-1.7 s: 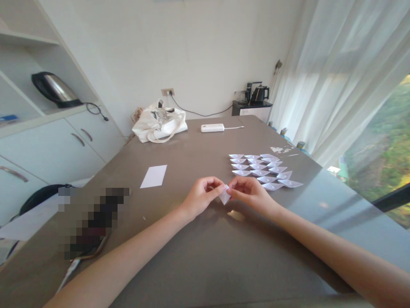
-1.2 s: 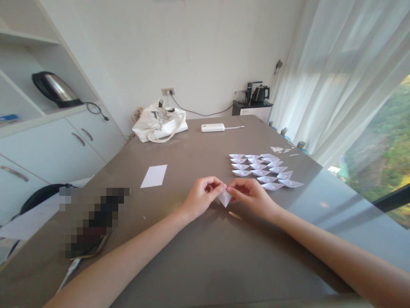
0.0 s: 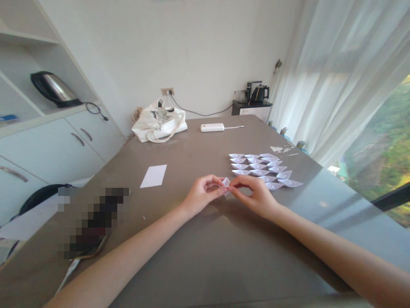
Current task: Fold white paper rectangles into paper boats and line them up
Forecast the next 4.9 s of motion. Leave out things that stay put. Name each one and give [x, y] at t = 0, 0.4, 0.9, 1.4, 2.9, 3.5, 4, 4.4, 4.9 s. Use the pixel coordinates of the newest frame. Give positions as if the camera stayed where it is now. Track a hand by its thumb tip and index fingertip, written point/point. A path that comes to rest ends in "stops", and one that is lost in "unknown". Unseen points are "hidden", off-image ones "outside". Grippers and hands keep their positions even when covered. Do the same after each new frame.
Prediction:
small folded white paper: [226, 186] [221, 183] [225, 182] [228, 189] [229, 194] [231, 192] [228, 189] stops
left hand: [229, 190]/[222, 189] [226, 190]/[225, 187] [221, 178]/[225, 172] [229, 188]/[233, 180] [228, 190]/[228, 191] [229, 188]/[227, 188] [227, 185]/[225, 187] [226, 186]/[222, 182] [229, 187]/[230, 187]
right hand: [231, 189]/[230, 192] [229, 190]/[225, 188] [233, 181]/[230, 183] [229, 184]/[230, 191] [228, 189]/[228, 188] [229, 185]/[228, 189] [232, 178]/[227, 182] [228, 186]/[227, 189] [228, 187]/[229, 191]

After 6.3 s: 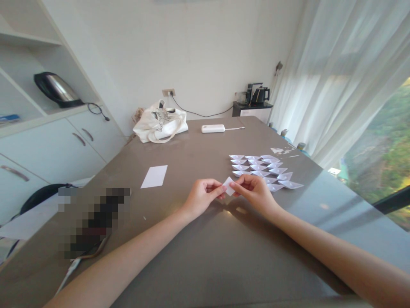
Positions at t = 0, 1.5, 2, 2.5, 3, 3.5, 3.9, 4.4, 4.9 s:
left hand: [228, 187]/[227, 193] [227, 186]/[223, 194] [227, 186]/[225, 190] [228, 184]/[224, 188] [229, 187]/[225, 193] [228, 185]/[224, 191] [223, 183]/[220, 188] [227, 185]/[225, 192] [223, 181]/[221, 187]
right hand: [230, 185]/[235, 191] [230, 185]/[233, 193] [227, 190]/[230, 195] [225, 193]/[226, 202] [223, 196]/[227, 202] [223, 197]/[227, 202] [229, 187]/[226, 199] [231, 183]/[228, 195] [228, 186]/[228, 199]

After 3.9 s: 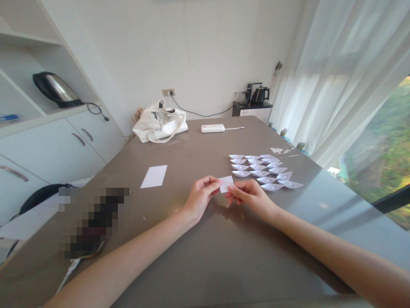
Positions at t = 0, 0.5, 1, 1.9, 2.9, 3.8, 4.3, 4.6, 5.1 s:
small folded white paper: [226, 184] [228, 189] [225, 184] [225, 200] stops
left hand: [223, 182]/[220, 187] [226, 185]/[224, 191] [223, 181]/[220, 187] [226, 205]/[223, 208] [223, 196]/[220, 201] [219, 197]/[218, 201] stops
right hand: [228, 187]/[226, 199] [230, 183]/[228, 195] [228, 186]/[228, 199] [229, 204]/[227, 206] [228, 194]/[228, 198] [234, 197]/[232, 201] [235, 198]/[236, 202] [227, 196]/[230, 199] [226, 196]/[230, 199]

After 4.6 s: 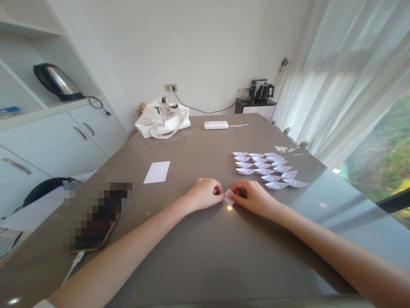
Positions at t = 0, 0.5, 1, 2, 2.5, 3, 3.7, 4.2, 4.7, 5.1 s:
right hand: [231, 194]/[234, 197] [230, 193]/[234, 197] [231, 191]/[235, 195] [239, 193]/[236, 193] [234, 191]/[235, 190] [237, 194]/[234, 194] [236, 191]/[236, 195] [236, 192]/[236, 191] [240, 192]/[231, 196] [246, 192]/[235, 196]

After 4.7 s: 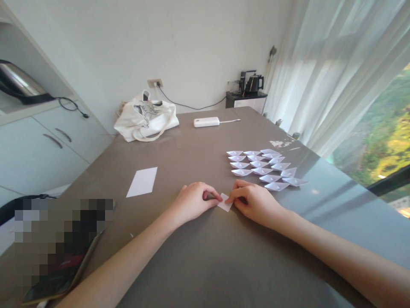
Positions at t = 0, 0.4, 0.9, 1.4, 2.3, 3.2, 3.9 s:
right hand: [237, 200]/[227, 204] [244, 199]/[232, 204] [231, 200]/[229, 199] [231, 201]/[228, 196] [231, 205]/[231, 209] [229, 200]/[235, 205] [231, 200]/[225, 200]

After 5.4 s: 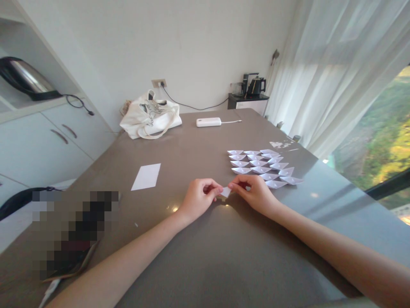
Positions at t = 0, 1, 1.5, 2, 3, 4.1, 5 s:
left hand: [224, 187]/[223, 194] [228, 190]/[225, 194] [226, 187]/[225, 190] [228, 192]/[228, 190] [230, 194]/[230, 188] [230, 191]/[228, 184] [229, 188]/[225, 190]
right hand: [229, 185]/[229, 191] [230, 188]/[228, 192] [231, 182]/[231, 186] [227, 188]/[224, 183] [231, 193]/[230, 186] [229, 192]/[224, 188] [226, 189]/[226, 191]

